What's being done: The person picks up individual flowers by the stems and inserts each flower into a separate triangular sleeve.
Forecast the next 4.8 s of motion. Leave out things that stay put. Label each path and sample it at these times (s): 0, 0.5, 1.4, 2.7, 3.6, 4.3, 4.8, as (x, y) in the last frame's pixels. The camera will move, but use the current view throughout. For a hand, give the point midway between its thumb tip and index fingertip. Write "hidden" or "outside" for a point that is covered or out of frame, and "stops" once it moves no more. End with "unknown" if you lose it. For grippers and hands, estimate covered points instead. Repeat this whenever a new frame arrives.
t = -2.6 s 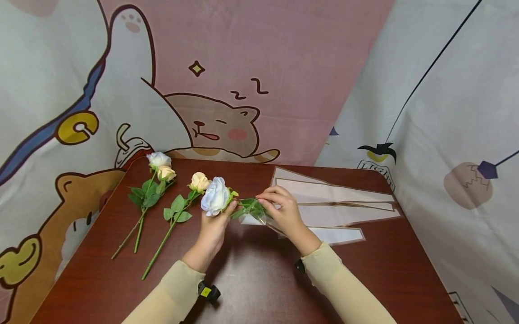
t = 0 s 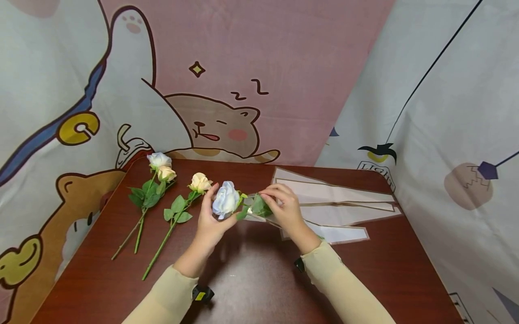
pale blue rose: (258, 207) (264, 204) (277, 212) (290, 213) (295, 207) stops
clear triangular flower sleeve: (306, 226) (306, 224) (306, 223) (306, 219) (303, 209) stops
left hand: (230, 200) (224, 199) (237, 204) (248, 213) (254, 216) stops
right hand: (263, 195) (267, 191) (259, 193) (255, 196) (253, 201) stops

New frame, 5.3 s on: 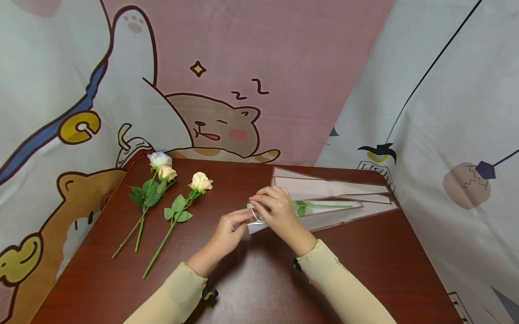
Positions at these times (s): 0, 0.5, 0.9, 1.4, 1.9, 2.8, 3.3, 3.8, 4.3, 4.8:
pale blue rose: (298, 208) (298, 210) (299, 211) (297, 210) (296, 210) (295, 208) (286, 208) (281, 208) (271, 193) (262, 175)
clear triangular flower sleeve: (305, 210) (303, 212) (303, 213) (299, 211) (299, 212) (299, 210) (294, 209) (292, 210) (278, 199) (265, 182)
left hand: (255, 219) (249, 218) (250, 219) (244, 210) (240, 206) (244, 217) (242, 215) (236, 211) (218, 183) (241, 180)
right hand: (253, 202) (256, 201) (257, 201) (255, 202) (254, 201) (253, 197) (263, 186) (283, 199) (282, 186) (278, 171)

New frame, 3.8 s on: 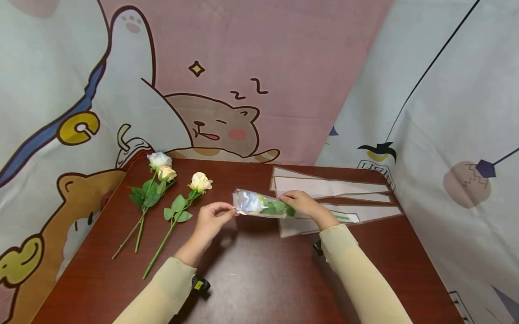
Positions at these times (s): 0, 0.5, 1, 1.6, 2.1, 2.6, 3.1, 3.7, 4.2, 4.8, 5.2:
pale blue rose: (281, 208) (271, 193) (261, 175) (258, 175) (259, 172) (257, 172) (259, 171) (263, 168) (266, 163) (261, 167) (268, 168)
clear triangular flower sleeve: (291, 210) (277, 199) (264, 182) (257, 183) (258, 179) (257, 177) (259, 176) (263, 171) (266, 165) (261, 170) (268, 171)
left hand: (235, 211) (217, 183) (240, 180) (241, 178) (243, 175) (238, 141) (243, 136) (241, 128) (243, 121) (233, 117) (245, 148)
right hand: (283, 198) (281, 186) (277, 171) (277, 173) (282, 161) (278, 159) (282, 143) (285, 129) (284, 118) (286, 118) (289, 122)

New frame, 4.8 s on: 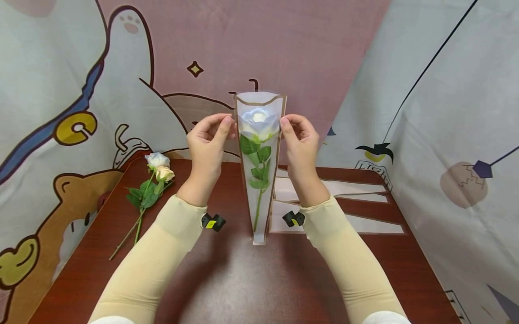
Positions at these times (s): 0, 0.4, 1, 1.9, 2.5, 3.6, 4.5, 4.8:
pale blue rose: (260, 167) (267, 168) (269, 171) (261, 175) (250, 199) (237, 201) stops
clear triangular flower sleeve: (259, 170) (267, 171) (268, 174) (261, 182) (254, 214) (239, 218) stops
left hand: (232, 118) (244, 148) (256, 178) (251, 177) (244, 201) (227, 205) stops
right hand: (285, 118) (288, 123) (291, 126) (273, 189) (263, 203) (249, 206) (255, 208) (280, 209)

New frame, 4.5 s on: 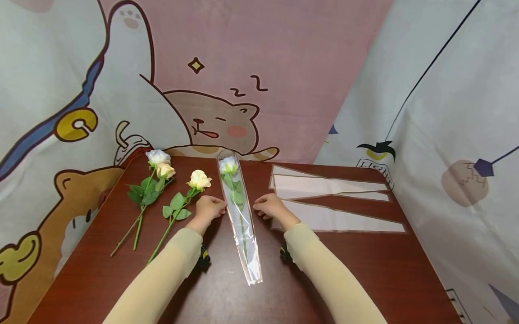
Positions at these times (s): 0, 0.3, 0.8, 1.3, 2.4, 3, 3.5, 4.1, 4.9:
left hand: (227, 204) (225, 202) (262, 216) (271, 211) (279, 211) (280, 209) (277, 208) (272, 208) (265, 210)
right hand: (256, 206) (281, 207) (313, 224) (315, 223) (309, 220) (282, 207) (278, 207) (281, 203) (279, 210)

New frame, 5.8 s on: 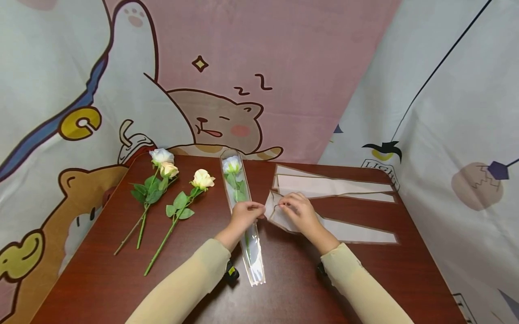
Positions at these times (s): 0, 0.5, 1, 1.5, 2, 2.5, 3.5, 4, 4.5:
peach rose: (179, 212) (179, 212) (179, 212) (180, 211) (177, 212) (178, 209) (168, 172) (179, 180) (194, 182)
left hand: (267, 209) (265, 205) (250, 202) (185, 208) (179, 214) (177, 210) (173, 176) (178, 183) (197, 185)

